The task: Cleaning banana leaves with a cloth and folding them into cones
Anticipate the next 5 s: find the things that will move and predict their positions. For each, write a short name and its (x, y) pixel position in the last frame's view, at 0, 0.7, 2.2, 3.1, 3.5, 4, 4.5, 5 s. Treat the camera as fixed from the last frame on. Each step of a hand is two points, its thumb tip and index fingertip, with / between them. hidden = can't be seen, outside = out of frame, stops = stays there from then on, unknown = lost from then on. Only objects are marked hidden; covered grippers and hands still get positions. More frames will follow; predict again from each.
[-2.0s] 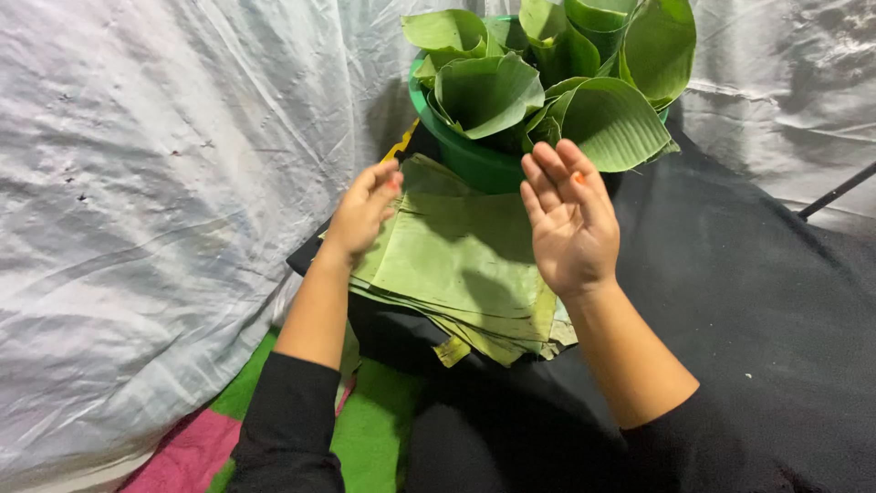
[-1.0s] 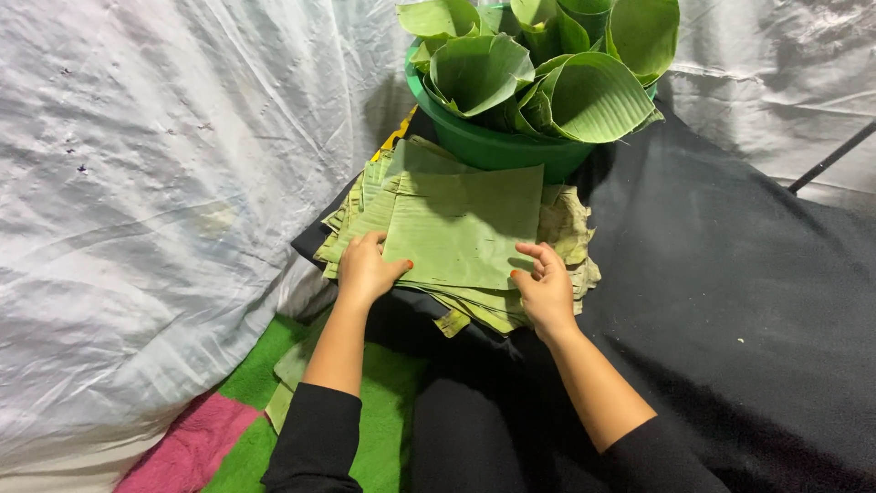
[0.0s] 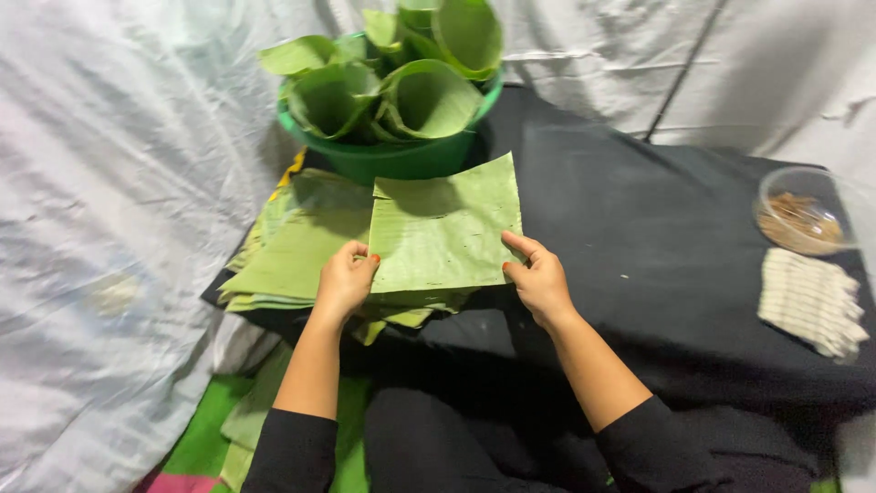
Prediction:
square banana leaf piece: (445, 229) (651, 247) (662, 259) stops
white checkered cloth: (810, 301) (810, 301) (626, 263) (657, 262) (684, 249) (647, 231) (615, 229) (686, 226)
left hand: (375, 263)/(375, 262) (559, 269)/(558, 260) (588, 298)/(587, 261) (585, 299)/(578, 255) stops
right hand: (507, 276)/(506, 236) (701, 305)/(713, 268) (608, 279)/(612, 255) (635, 276)/(634, 253) (661, 261)/(658, 239) (630, 243)/(628, 223) (603, 248)/(596, 227) (660, 235)/(660, 216)

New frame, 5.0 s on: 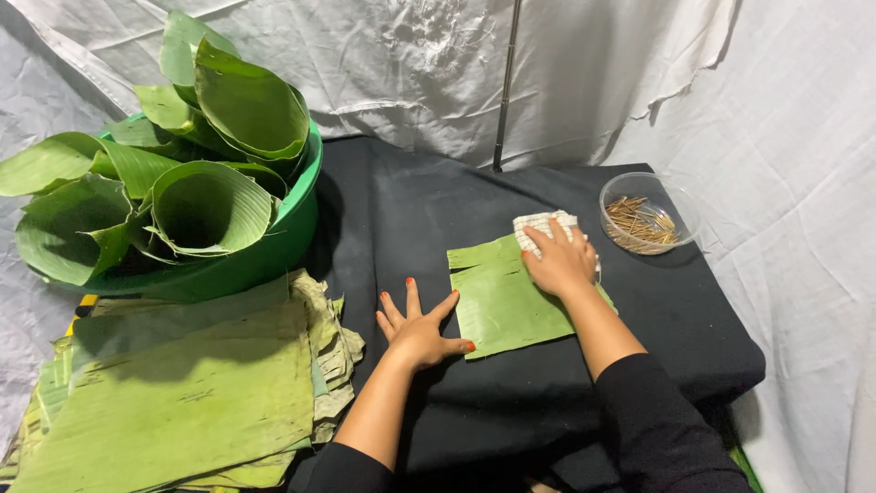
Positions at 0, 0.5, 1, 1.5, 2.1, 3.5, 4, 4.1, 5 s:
white checkered cloth: (549, 237) (545, 245) (492, 275) (552, 280) (501, 294) (514, 276) (467, 264) (469, 263) (553, 286)
right hand: (527, 253)/(524, 232) (528, 264)/(524, 241) (473, 298)/(470, 272) (529, 303)/(526, 275) (489, 321)/(480, 292) (498, 299)/(495, 272) (453, 284)/(445, 261) (455, 286)/(448, 264) (533, 306)/(530, 278)

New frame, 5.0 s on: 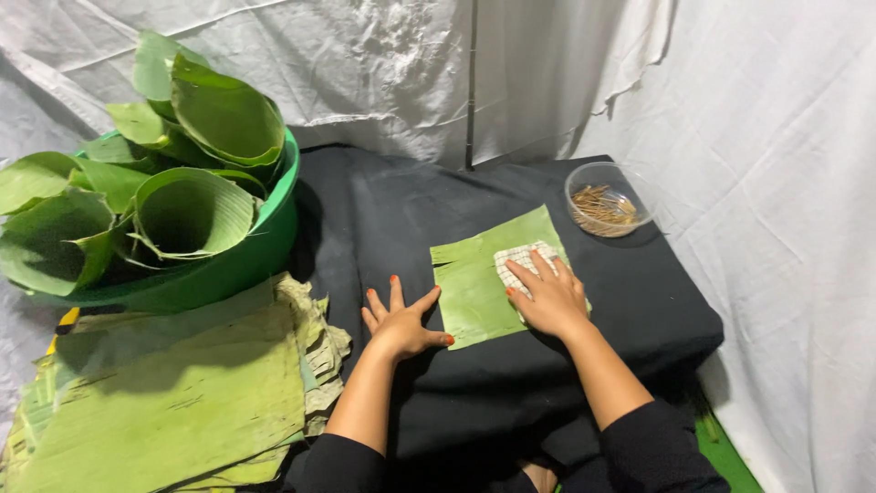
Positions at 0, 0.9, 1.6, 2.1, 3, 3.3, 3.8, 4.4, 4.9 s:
white checkered cloth: (530, 273) (546, 291) (471, 286) (514, 272) (502, 277) (470, 285) (476, 283) (445, 270) (506, 270)
left hand: (451, 341)/(435, 291) (552, 335)/(536, 289) (508, 312)/(492, 283) (558, 296)/(545, 265) (561, 312)/(547, 273) (507, 315)/(501, 286) (510, 291)/(506, 277) (432, 293)/(435, 261) (557, 300)/(540, 262)
right hand: (513, 292)/(508, 267) (596, 280)/(604, 267) (580, 274)/(594, 247) (562, 286)/(548, 266) (565, 285)/(551, 264) (564, 286)/(545, 270) stops

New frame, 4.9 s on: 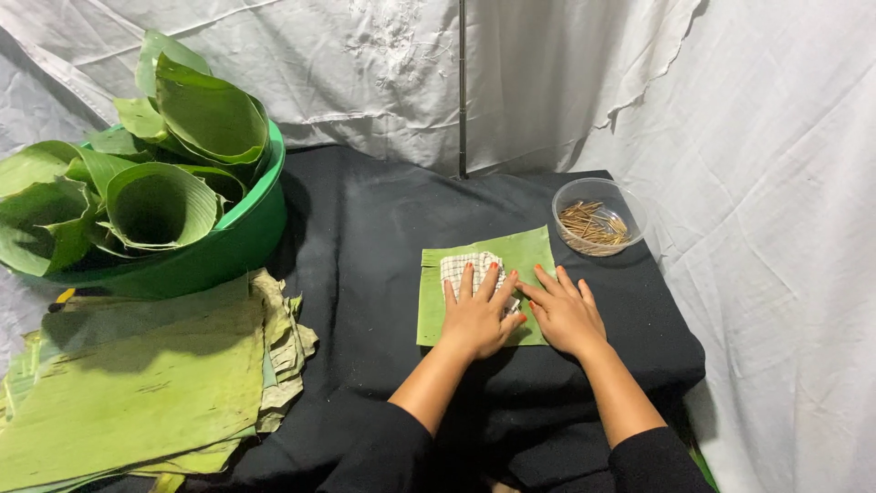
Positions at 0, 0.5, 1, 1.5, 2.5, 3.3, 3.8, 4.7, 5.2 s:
white checkered cloth: (476, 282) (434, 267) (428, 267) (463, 252) (452, 296) (435, 307) (373, 284) (348, 281) (348, 281)
left hand: (523, 316)/(513, 276) (474, 282)/(461, 260) (469, 285)/(459, 262) (480, 269)/(490, 248) (495, 322)/(483, 294) (484, 334)/(473, 306) (393, 292)/(402, 279) (422, 356)/(431, 334) (412, 334)/(428, 327)
right hand: (535, 304)/(517, 286) (535, 304)/(518, 285) (534, 304)/(518, 286) (534, 304)/(518, 286) (535, 303)/(521, 280) (534, 303)/(524, 279) (534, 302)/(524, 279) (555, 312)/(544, 297) (568, 339)/(559, 332)

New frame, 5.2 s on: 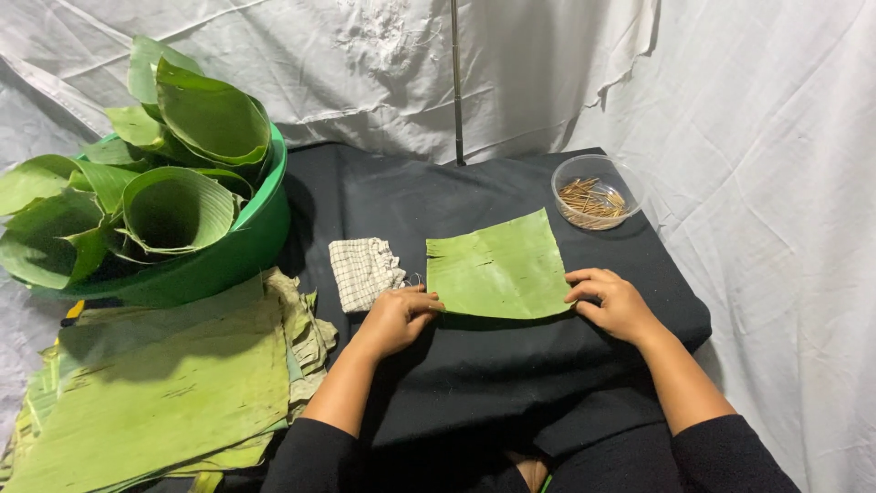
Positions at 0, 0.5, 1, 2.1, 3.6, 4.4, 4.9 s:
white checkered cloth: (365, 273) (365, 273) (365, 273) (363, 261) (458, 274) (457, 252) (461, 247)
left hand: (426, 317)/(441, 309) (411, 275)/(417, 267) (415, 240)/(414, 238) (389, 295)/(379, 252) (502, 296)/(492, 273) (497, 271)/(487, 249) (501, 265)/(491, 246)
right hand: (577, 308)/(568, 303) (588, 270)/(588, 261) (540, 217)/(543, 212) (526, 280)/(536, 246) (529, 278)/(533, 246) stops

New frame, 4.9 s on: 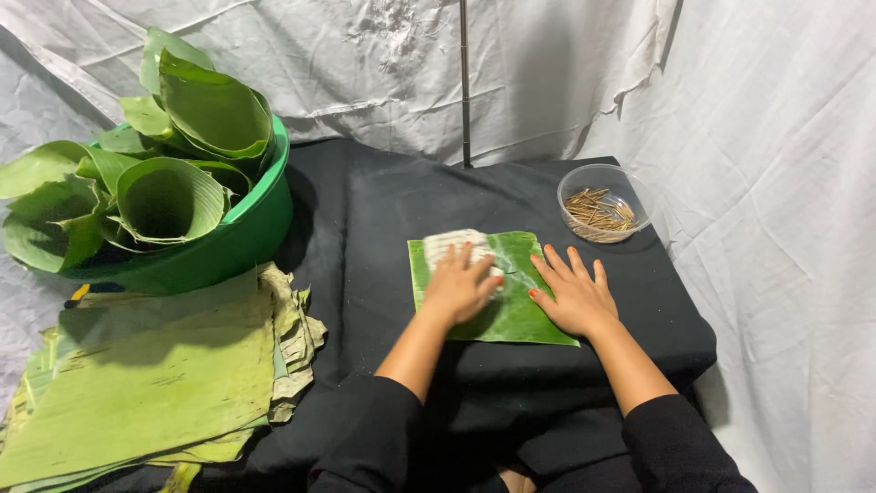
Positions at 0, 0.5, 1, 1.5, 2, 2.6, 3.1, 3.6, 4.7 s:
white checkered cloth: (458, 257) (420, 253) (449, 278) (444, 287) (452, 303) (465, 289) (462, 287) (513, 273) (490, 260)
left hand: (499, 278)/(491, 258) (449, 274)/(448, 255) (488, 309)/(485, 286) (461, 312)/(474, 293) (430, 309)/(429, 276) (415, 328)/(408, 288) stops
right hand: (531, 291)/(536, 260) (530, 293)/(535, 261) (530, 294)/(535, 262) (529, 295)/(533, 262) (528, 295)/(534, 264) (442, 315)/(447, 284) (437, 311)/(437, 282) (487, 291)/(488, 265) (464, 276)/(468, 250)

